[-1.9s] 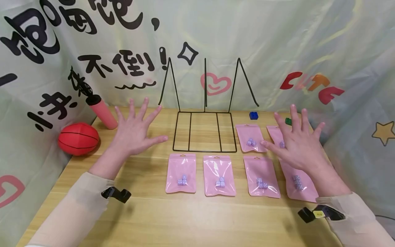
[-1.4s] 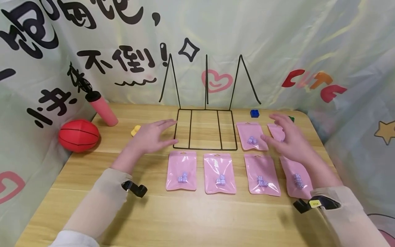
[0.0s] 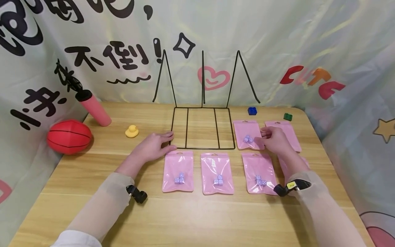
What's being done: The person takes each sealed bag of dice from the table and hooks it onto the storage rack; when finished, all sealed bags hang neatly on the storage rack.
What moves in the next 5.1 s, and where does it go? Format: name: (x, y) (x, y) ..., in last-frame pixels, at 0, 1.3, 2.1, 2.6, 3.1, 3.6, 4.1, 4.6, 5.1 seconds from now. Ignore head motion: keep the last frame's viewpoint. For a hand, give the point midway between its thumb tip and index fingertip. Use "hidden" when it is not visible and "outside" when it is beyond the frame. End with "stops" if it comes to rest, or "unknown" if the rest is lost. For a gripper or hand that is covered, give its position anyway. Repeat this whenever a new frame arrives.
pink sealed bag of dice: (248, 134) (253, 129) (250, 130) (255, 126) (252, 116) (245, 103) (244, 92) stops
right hand: (262, 135) (271, 136) (267, 137) (269, 132) (266, 124) (259, 111) (258, 100) (259, 98) (278, 111)

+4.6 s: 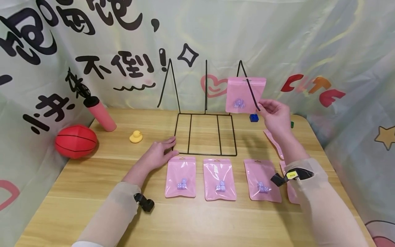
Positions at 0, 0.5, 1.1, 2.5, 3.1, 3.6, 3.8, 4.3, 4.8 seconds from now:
pink sealed bag of dice: (275, 143) (275, 143) (284, 142) (284, 138) (283, 129) (273, 132) (270, 132) (259, 126) (252, 120)
right hand: (260, 104) (279, 117) (298, 134) (300, 141) (298, 133) (288, 137) (282, 136) (271, 131) (265, 126)

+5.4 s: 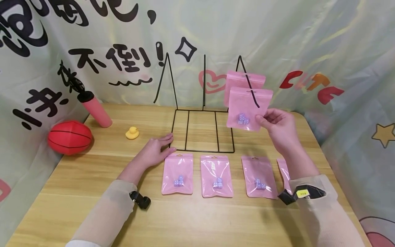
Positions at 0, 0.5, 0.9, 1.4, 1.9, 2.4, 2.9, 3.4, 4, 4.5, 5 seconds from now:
pink sealed bag of dice: (285, 176) (285, 176) (285, 176) (285, 176) (285, 176) (285, 176) (296, 181) (298, 175) (272, 155) (247, 141) (225, 135)
right hand: (260, 116) (259, 114) (266, 121) (289, 139) (310, 161) (316, 174) (315, 174) (311, 168) (288, 148) (265, 137) (244, 132)

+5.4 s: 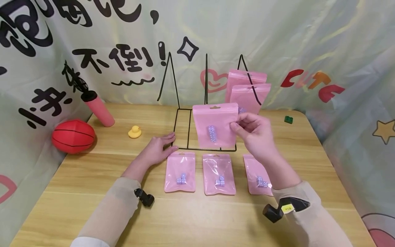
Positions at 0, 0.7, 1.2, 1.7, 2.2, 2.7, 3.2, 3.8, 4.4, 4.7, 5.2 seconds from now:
pink sealed bag of dice: (215, 126) (207, 118) (206, 104) (206, 94) stops
right hand: (235, 125) (225, 118) (222, 108) (221, 97) (222, 93) (224, 105) (225, 131) (249, 144) (276, 151) (280, 159) (278, 170)

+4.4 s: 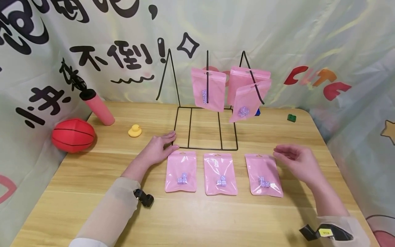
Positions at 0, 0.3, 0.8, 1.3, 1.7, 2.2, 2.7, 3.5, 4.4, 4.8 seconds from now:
pink sealed bag of dice: (264, 175) (264, 175) (264, 175) (264, 174) (265, 172) (266, 170) (264, 161) (249, 142) (215, 124) (207, 119)
right hand: (278, 151) (283, 159) (280, 170) (279, 170) (280, 169) (282, 169) (281, 162) (266, 143) (234, 126) (225, 122)

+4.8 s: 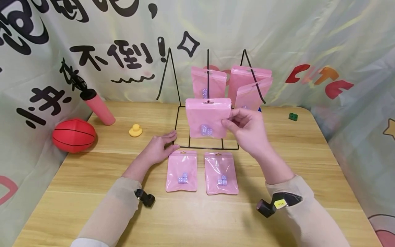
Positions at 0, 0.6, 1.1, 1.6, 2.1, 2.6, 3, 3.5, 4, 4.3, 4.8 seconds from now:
pink sealed bag of dice: (208, 118) (208, 110) (207, 104) stops
left hand: (181, 141) (181, 141) (181, 141) (181, 141) (181, 141) (181, 141) (181, 141) (181, 141) (180, 139) (175, 143) (170, 159)
right hand: (226, 121) (224, 114) (224, 109) (225, 107) (231, 124) (235, 139) (235, 142) stops

